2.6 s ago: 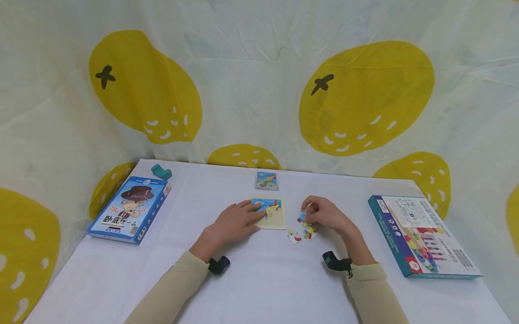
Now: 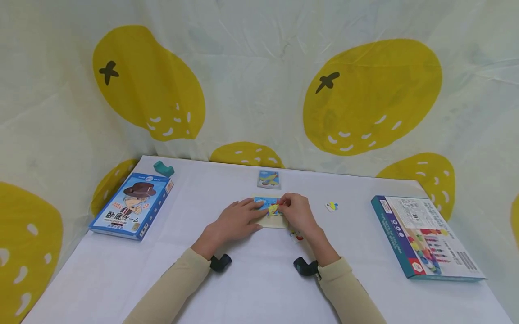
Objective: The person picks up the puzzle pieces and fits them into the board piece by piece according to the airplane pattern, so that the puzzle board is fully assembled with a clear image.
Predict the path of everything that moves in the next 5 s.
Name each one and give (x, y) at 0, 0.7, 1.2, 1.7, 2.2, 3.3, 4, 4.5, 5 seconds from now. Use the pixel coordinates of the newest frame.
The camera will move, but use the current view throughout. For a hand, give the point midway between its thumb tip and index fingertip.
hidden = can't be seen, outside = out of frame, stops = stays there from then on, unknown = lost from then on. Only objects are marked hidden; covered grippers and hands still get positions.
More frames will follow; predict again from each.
white puzzle piece with red patch: (298, 236) (298, 236) (298, 236) (298, 236) (298, 236) (295, 236) (290, 230) (280, 219) (270, 217)
right hand: (283, 208) (283, 209) (284, 208) (284, 208) (287, 208) (301, 240) (296, 231) (286, 219) (277, 217)

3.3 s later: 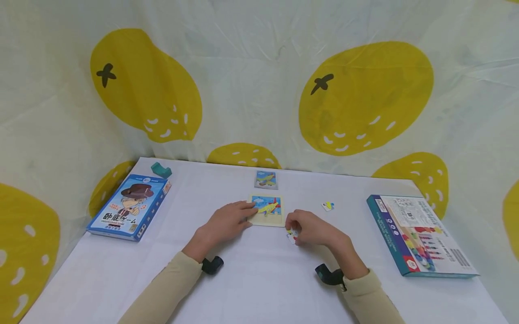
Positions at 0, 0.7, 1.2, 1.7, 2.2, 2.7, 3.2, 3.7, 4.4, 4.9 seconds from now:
white puzzle piece with red patch: (292, 235) (287, 229) (277, 218) (267, 217) (262, 217) (258, 217) stops
right hand: (297, 239) (293, 230) (282, 218) (274, 216) (268, 215) (265, 216) (264, 217) (264, 217) (266, 215) (273, 214)

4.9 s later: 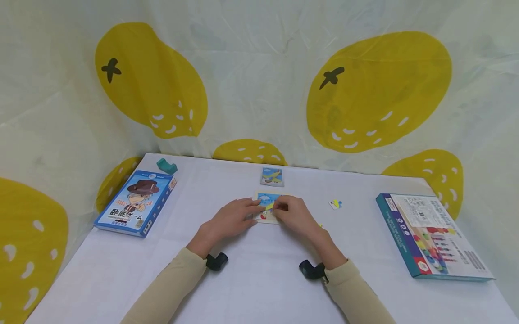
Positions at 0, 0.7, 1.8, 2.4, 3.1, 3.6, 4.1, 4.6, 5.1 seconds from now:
multicolored airplane wing puzzle piece: (320, 226) (320, 226) (317, 231) (308, 227) (296, 220) (283, 216) (276, 215) (270, 214) (267, 214)
right hand: (279, 212) (313, 219) (323, 232) (318, 226) (308, 221) (295, 217) (287, 214) (281, 214) (279, 212)

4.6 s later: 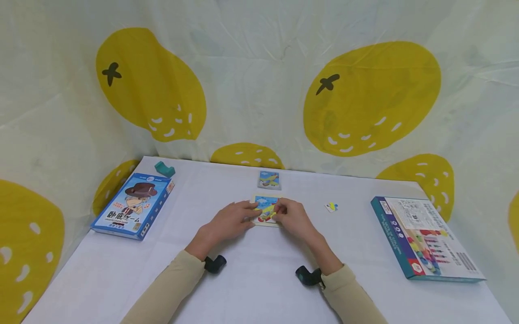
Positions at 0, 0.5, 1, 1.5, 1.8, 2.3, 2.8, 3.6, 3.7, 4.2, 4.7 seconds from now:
right hand: (279, 216) (276, 215) (276, 216) (277, 216) (280, 218) (280, 218) (282, 218) (306, 203) (314, 201) (341, 203) (334, 207)

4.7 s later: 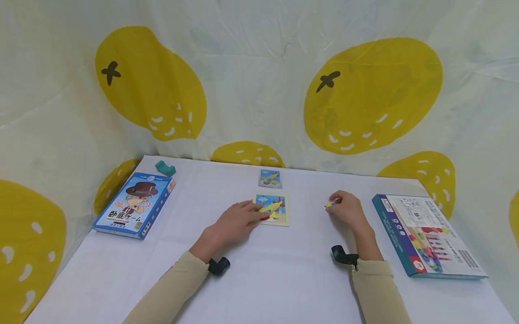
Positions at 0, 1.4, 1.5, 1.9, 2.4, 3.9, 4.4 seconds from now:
white, yellow and blue corner puzzle piece: (330, 204) (315, 206) (312, 207) (305, 207) (294, 207) (278, 216) (278, 216)
right hand: (335, 205) (321, 204) (319, 205) (313, 206) (304, 204) (287, 216) (286, 217)

